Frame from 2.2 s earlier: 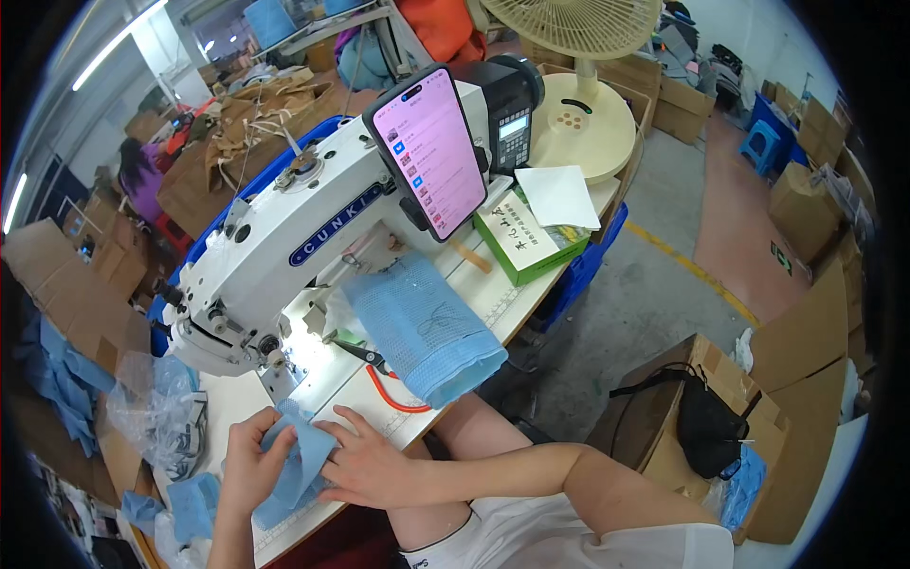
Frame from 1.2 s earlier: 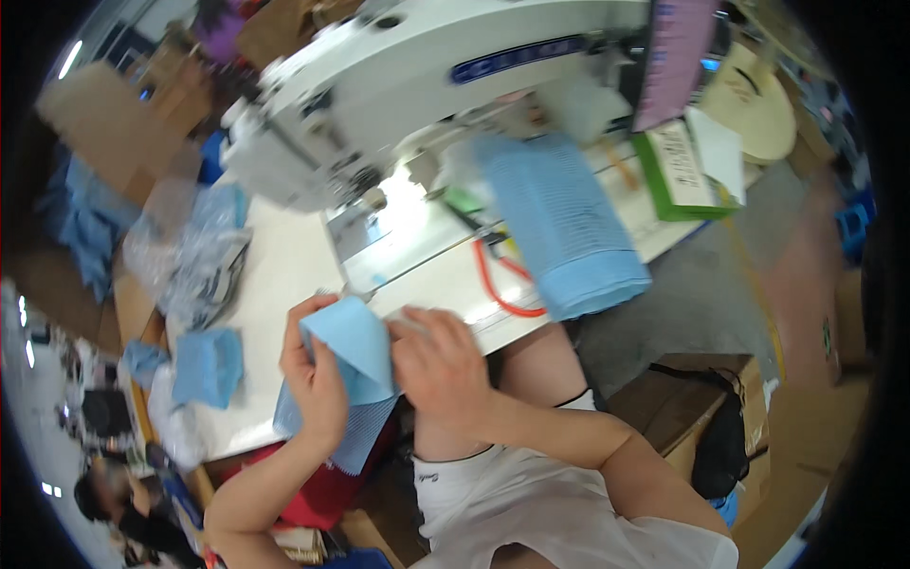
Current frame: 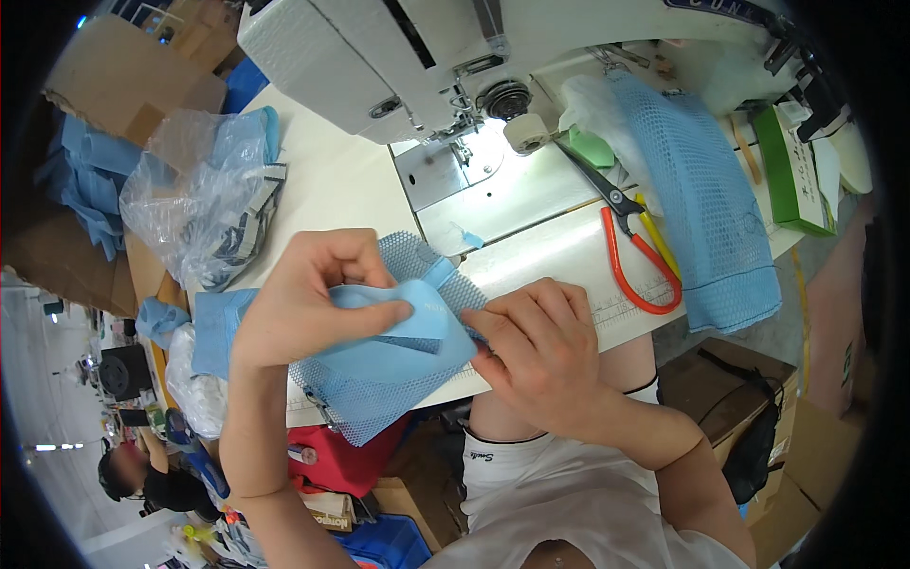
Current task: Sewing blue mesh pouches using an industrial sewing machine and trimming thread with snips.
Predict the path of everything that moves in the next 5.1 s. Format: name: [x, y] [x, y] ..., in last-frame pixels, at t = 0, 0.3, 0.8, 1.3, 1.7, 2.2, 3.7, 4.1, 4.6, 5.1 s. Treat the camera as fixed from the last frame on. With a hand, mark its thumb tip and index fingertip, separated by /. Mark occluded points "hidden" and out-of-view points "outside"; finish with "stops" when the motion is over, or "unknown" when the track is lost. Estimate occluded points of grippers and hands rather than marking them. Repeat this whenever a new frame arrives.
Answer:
blue mesh pouch with solid fabric end: [391, 349] [389, 353] [385, 349] [392, 348] [393, 354] [392, 363] [402, 317] [404, 313] [393, 323] [396, 308]
left hand: [395, 303]/[365, 293] [414, 299]/[403, 282] [410, 293]/[404, 273] [415, 257]/[403, 249] [416, 263]/[398, 255] [406, 276]/[385, 272] [443, 232]/[431, 237] [422, 274]/[410, 266] [424, 266]/[421, 246] [438, 244]/[426, 228]
right hand: [475, 349]/[476, 318] [486, 337]/[448, 291] [481, 327]/[472, 310] [486, 337]/[465, 321] [477, 339]/[456, 308] [478, 338]/[458, 311] [482, 325]/[483, 277] [476, 320]/[477, 298] [490, 299]/[459, 269] [504, 301]/[481, 281]

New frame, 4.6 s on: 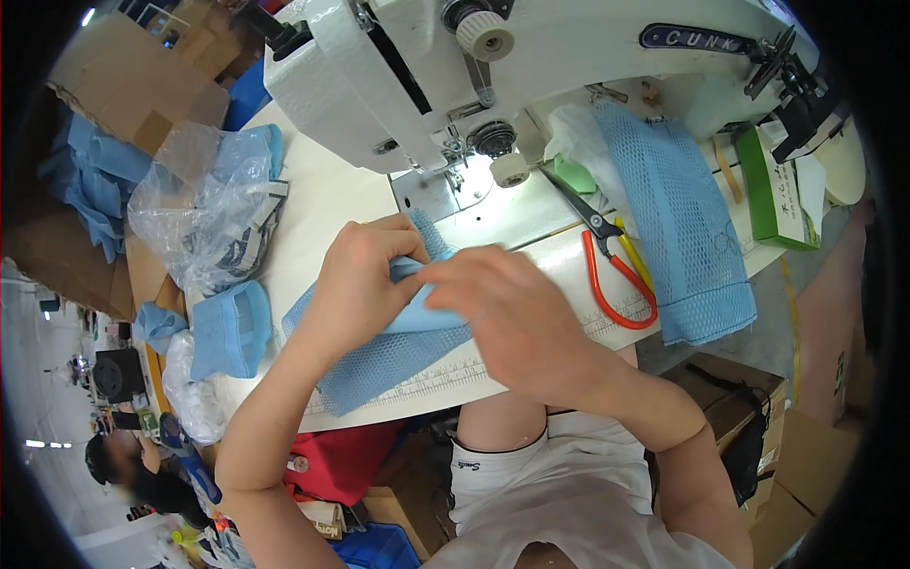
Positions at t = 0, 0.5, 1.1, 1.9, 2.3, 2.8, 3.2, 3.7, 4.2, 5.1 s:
blue mesh pouch with solid fabric end: [387, 336] [389, 322] [374, 319] [386, 290] [381, 287] [379, 283] [379, 281] [381, 282] [379, 283] [398, 287]
left hand: [416, 283]/[413, 265] [429, 264]/[419, 248] [423, 272]/[426, 253] [433, 216]/[429, 199] [434, 219]/[431, 192] [434, 216]/[426, 185] [431, 219]/[423, 187] [428, 224]/[419, 197] [427, 223]/[418, 198] [411, 229]/[426, 218]
right hand: [476, 315]/[447, 288] [490, 317]/[468, 299] [457, 356]/[440, 332] [486, 289]/[470, 272] [469, 304]/[458, 287] [467, 308]/[458, 289] [469, 308]/[463, 289] [463, 307]/[464, 296] [461, 304]/[461, 289] [466, 304]/[466, 287]

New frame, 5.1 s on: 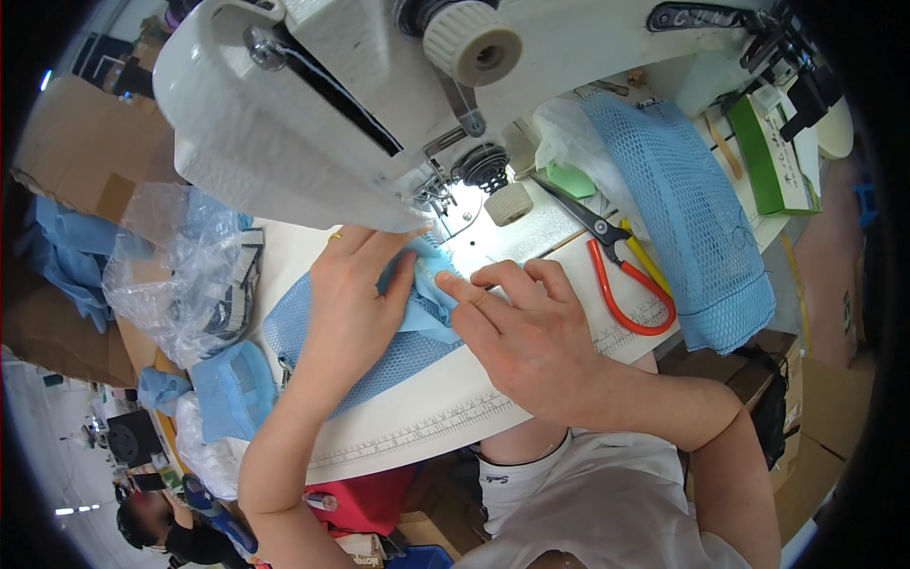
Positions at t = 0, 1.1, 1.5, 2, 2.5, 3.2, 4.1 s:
blue mesh pouch with solid fabric end: [398, 327] [365, 305] [363, 297] [361, 283] [356, 280] [356, 273] [366, 269]
left hand: [402, 260]/[415, 246] [413, 282]/[436, 252] [425, 251]/[436, 227] [436, 235]/[419, 221] [433, 231]/[421, 217] [431, 228]/[420, 201] [421, 266]/[418, 238]
right hand: [473, 333]/[470, 317] [479, 339]/[465, 311] [493, 299]/[476, 270] [492, 285]/[476, 263] [489, 283]/[479, 265] [486, 277]/[478, 260] [481, 286]/[472, 242]

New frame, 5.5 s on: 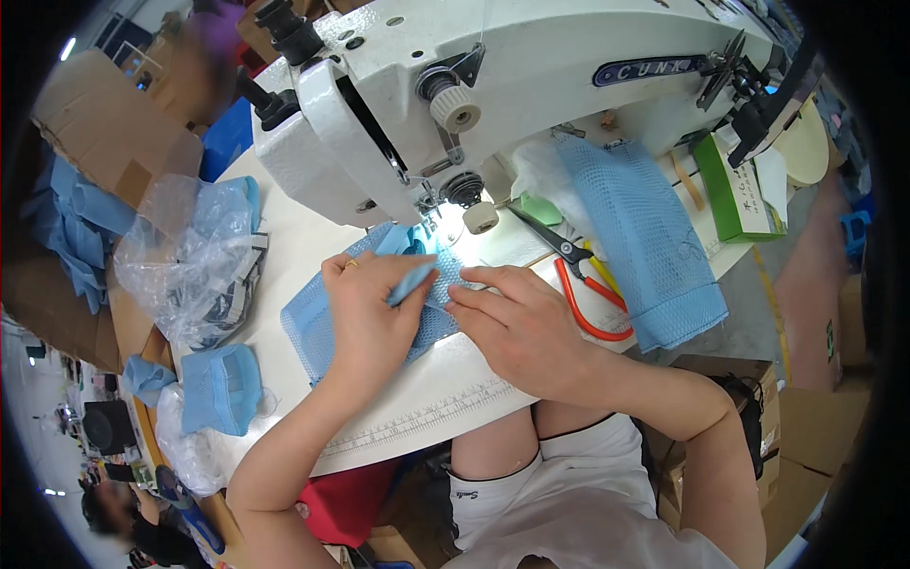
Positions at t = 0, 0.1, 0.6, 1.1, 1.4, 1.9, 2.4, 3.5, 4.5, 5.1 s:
blue mesh pouch with solid fabric end: [363, 302] [361, 302] [347, 305] [340, 301] [339, 297] [334, 290] [342, 276] [367, 319] [358, 319] [348, 312]
left hand: [421, 282]/[419, 273] [418, 298]/[430, 277] [411, 302]/[428, 287] [410, 297]/[437, 264] [407, 292]/[437, 261] [404, 290]/[428, 256] [388, 273]/[395, 266] [434, 300]/[431, 265] [434, 312]/[450, 287] [431, 296]/[448, 270]
right hand: [468, 331]/[450, 309] [465, 335]/[449, 311] [467, 346]/[449, 317] [468, 333]/[450, 302] [470, 330]/[448, 292] [461, 327]/[437, 288] [424, 311]/[427, 296] [465, 350]/[453, 325] [479, 355]/[463, 326] [471, 337]/[457, 306]

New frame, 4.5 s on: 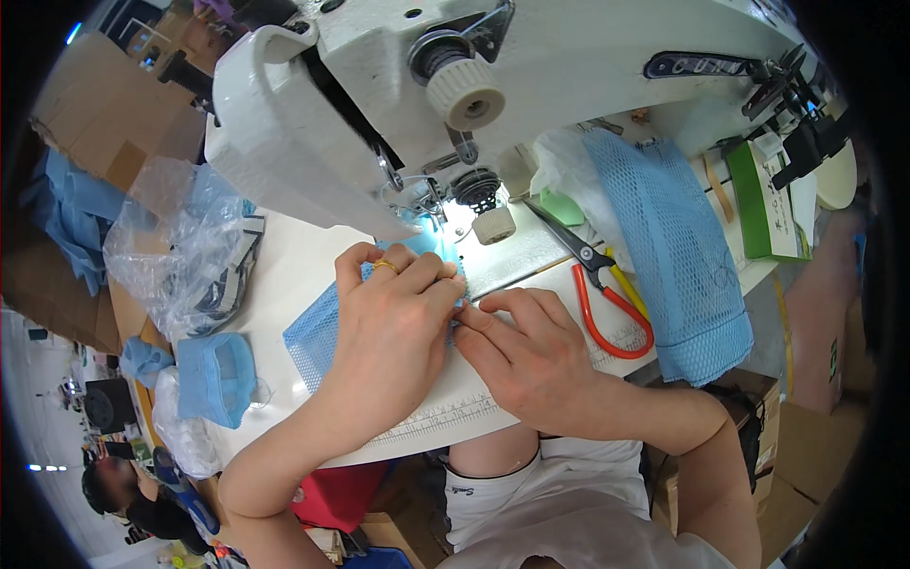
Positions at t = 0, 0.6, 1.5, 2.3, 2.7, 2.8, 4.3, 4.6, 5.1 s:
blue mesh pouch with solid fabric end: [355, 316] [345, 308] [340, 299] [351, 237] [356, 262] [341, 265] [344, 289] stops
left hand: [438, 311]/[456, 285] [436, 293]/[455, 266] [429, 285]/[432, 246] [309, 277]/[301, 228] [342, 265]/[352, 246] [374, 256]/[378, 240] [450, 304]/[421, 274] [435, 291]/[435, 263] [413, 294]/[413, 277]
right hand: [484, 360]/[469, 329] [476, 339]/[463, 307] [468, 324]/[455, 283] [420, 295]/[430, 270] [390, 269]/[413, 257] [403, 257]/[417, 262] [471, 337]/[462, 318] [472, 345]/[465, 323] [475, 350]/[459, 322]

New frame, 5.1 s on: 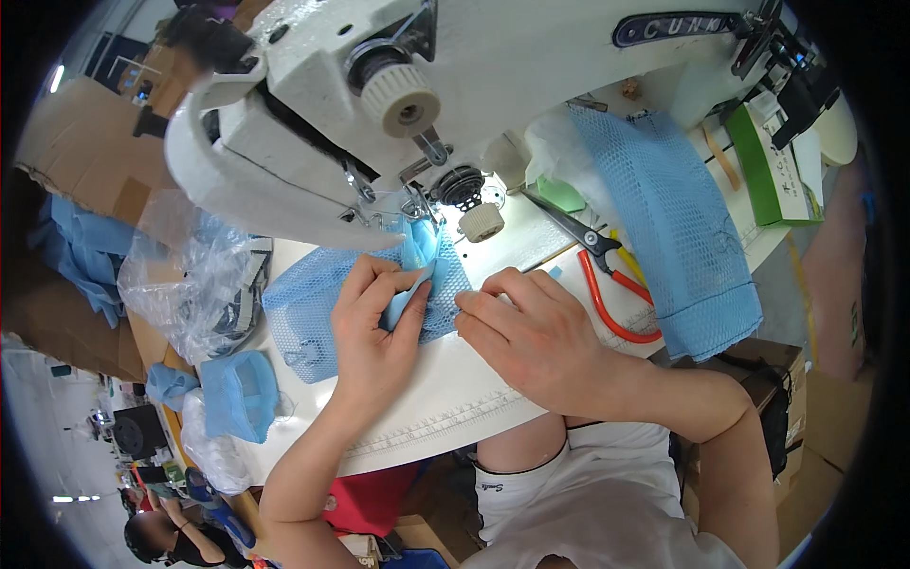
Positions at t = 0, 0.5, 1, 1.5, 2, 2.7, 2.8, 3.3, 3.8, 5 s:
left hand: [422, 297]/[420, 280] [398, 305]/[427, 267] [409, 309]/[443, 263] [406, 304]/[446, 265] [413, 291]/[443, 254] [419, 272]/[404, 258] [418, 275]/[397, 258] [428, 273]/[402, 260] [420, 268]/[415, 249] [457, 262]/[446, 250]
right hand: [488, 346]/[469, 320] [481, 342]/[472, 319] [489, 343]/[472, 315] [486, 336]/[480, 319] [490, 332]/[477, 305] [464, 347]/[458, 303] [470, 350]/[460, 299] [475, 333]/[462, 296] [482, 324]/[467, 294] [522, 171]/[469, 233]

